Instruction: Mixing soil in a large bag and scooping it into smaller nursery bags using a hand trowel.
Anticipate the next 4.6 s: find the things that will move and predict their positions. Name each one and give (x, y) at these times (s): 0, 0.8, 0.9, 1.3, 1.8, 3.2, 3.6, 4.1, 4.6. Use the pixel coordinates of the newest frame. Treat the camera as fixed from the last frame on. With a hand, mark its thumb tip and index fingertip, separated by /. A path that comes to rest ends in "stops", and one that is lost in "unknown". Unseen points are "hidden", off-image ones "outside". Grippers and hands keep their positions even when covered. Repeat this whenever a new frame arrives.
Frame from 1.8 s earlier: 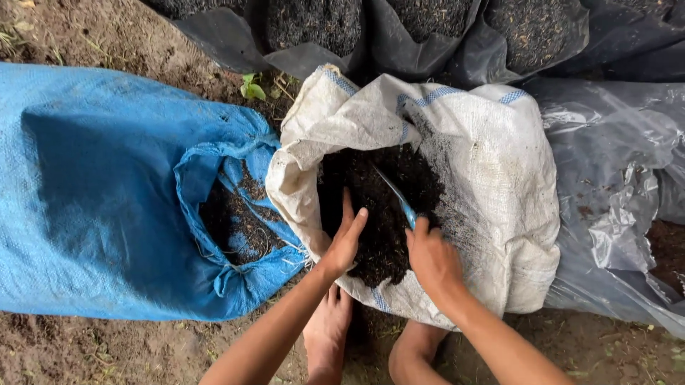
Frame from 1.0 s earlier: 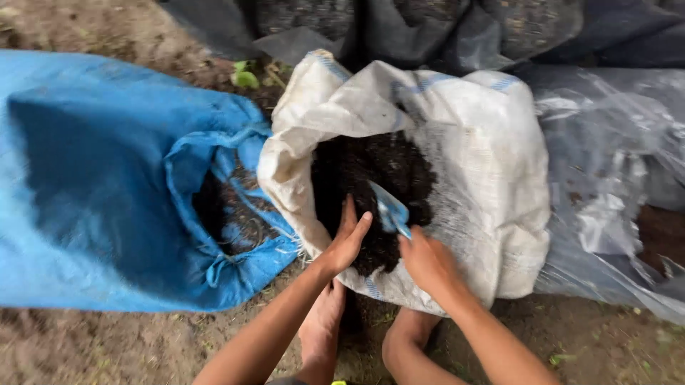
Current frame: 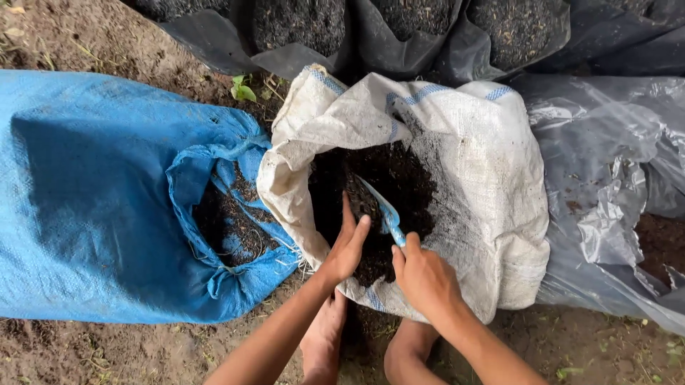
blue hand trowel: (390, 217) (419, 215) (414, 229) (391, 205) (396, 222) (396, 231) (397, 210) (390, 211) (437, 224)
left hand: (365, 216)/(343, 192) (382, 220)/(356, 198) (390, 228)/(370, 204) (341, 201)/(330, 185) (354, 206)/(336, 185) (383, 222)/(360, 196) (347, 208)/(332, 191) (343, 208)/(332, 192) (383, 238)/(358, 212)
right hand: (396, 250)/(405, 255) (422, 252)/(429, 256) (415, 266)/(423, 268) (397, 236)/(405, 235) (402, 251)/(410, 258) (391, 265)/(405, 263) (399, 242)/(409, 242) (395, 240)/(401, 247) (432, 258)/(437, 266)

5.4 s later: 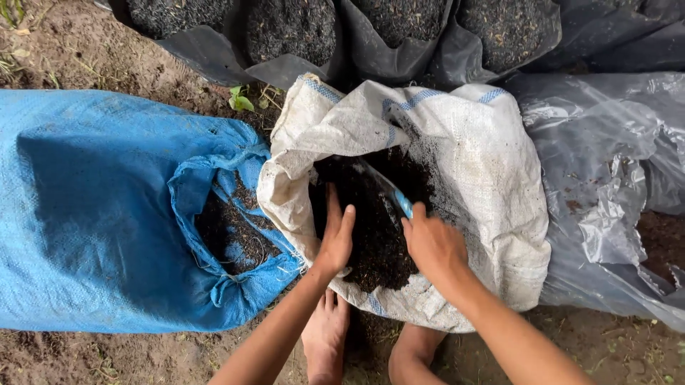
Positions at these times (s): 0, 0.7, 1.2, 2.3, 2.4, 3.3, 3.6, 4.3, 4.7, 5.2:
blue hand trowel: (397, 196) (390, 240) (391, 219) (400, 243) (401, 239) (402, 223) (399, 227) (392, 223) (390, 207) (401, 239)
left hand: (350, 200)/(331, 183) (362, 224)/(340, 205) (381, 219)/(360, 189) (394, 239)/(372, 208) (392, 235)/(372, 202) (382, 218)/(361, 196) (364, 219)/(354, 199) (375, 213)/(362, 194) (392, 225)/(376, 199) (392, 248)/(362, 220)
right hand: (403, 225)/(416, 224) (394, 272)/(402, 276) (387, 258)/(400, 251) (393, 273)/(396, 288) (394, 271)/(399, 286) (393, 265)/(405, 261) (397, 267)/(408, 258) (389, 261)/(399, 256) (393, 249)/(403, 244) (401, 286)/(405, 288)

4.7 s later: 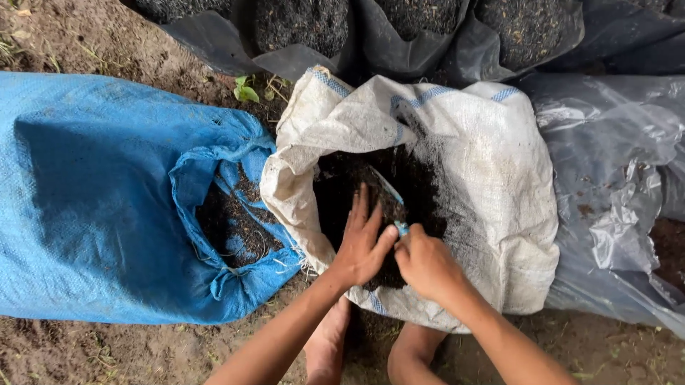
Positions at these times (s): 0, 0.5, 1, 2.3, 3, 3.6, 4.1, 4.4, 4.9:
blue hand trowel: (395, 206) (405, 239) (412, 215) (409, 178) (397, 209) (402, 216) (408, 249) (418, 244) (429, 217)
left hand: (397, 226)/(381, 198) (396, 248)/(365, 219) (384, 228)/(369, 193) (359, 180)/(334, 157) (394, 214)/(373, 179) (331, 175)/(309, 159) (393, 250)/(360, 218) (406, 245)/(389, 204) (332, 203)/(326, 182)
right hand: (397, 250)/(407, 245) (404, 287)/(408, 289) (411, 258)/(417, 264) (410, 205)/(419, 195) (398, 250)/(405, 242) (440, 264)/(432, 239) (398, 295)/(405, 305) (407, 282)/(408, 289) (429, 263)/(434, 261)

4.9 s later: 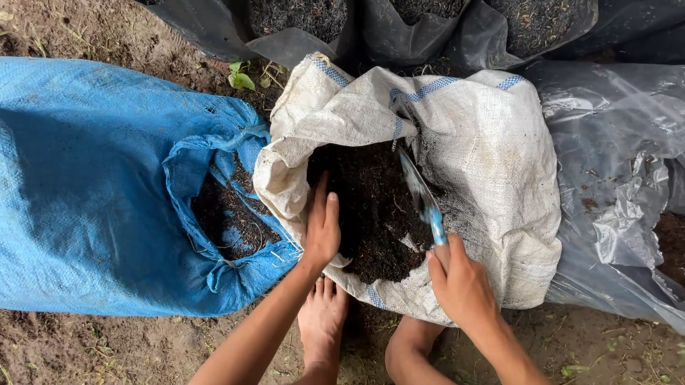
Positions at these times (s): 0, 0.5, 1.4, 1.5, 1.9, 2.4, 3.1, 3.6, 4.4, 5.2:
blue hand trowel: (430, 207) (413, 238) (408, 194) (390, 208) (394, 209) (400, 186) (388, 234) (414, 225) (397, 214) (395, 247)
left hand: (331, 193)/(324, 172) (390, 247)/(364, 220) (355, 179)/(330, 164) (365, 189)/(341, 169) (393, 197)/(374, 165) (348, 198)/(334, 184) (320, 165)/(303, 170) (358, 214)/(331, 199) (357, 197)/(349, 167) (383, 247)/(362, 213)
right hand: (430, 255)/(435, 253) (411, 286)/(412, 295) (406, 233)/(410, 226) (391, 250)/(394, 241) (387, 249)/(394, 247) (408, 219)/(412, 208) (424, 257)/(423, 246) (432, 264)/(441, 254) (400, 253)/(407, 251) (394, 291)/(397, 303)

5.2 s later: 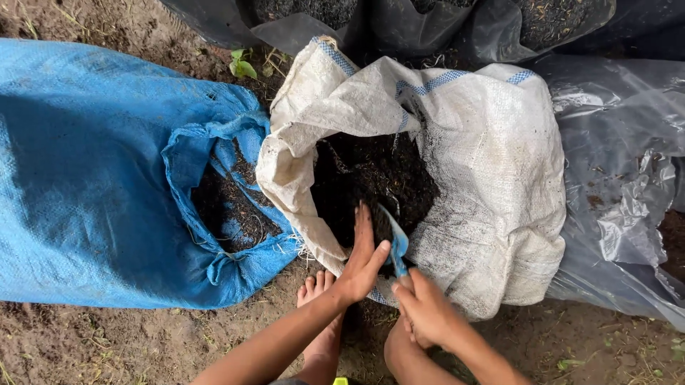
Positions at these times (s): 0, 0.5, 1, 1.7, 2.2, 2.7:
blue hand trowel: (397, 242) (420, 210) (387, 227) (369, 212) (352, 222) (370, 220)
left hand: (386, 241)/(364, 207) (342, 194)/(330, 176) (384, 238)/(366, 211) (339, 182)/(317, 179) (335, 191)/(316, 177) (310, 182)/(311, 155)
right hand: (395, 286)/(398, 297) (426, 263)/(428, 260) (390, 267)/(397, 261) (367, 245)/(380, 233) (355, 252)/(357, 255) (391, 237)/(380, 252)

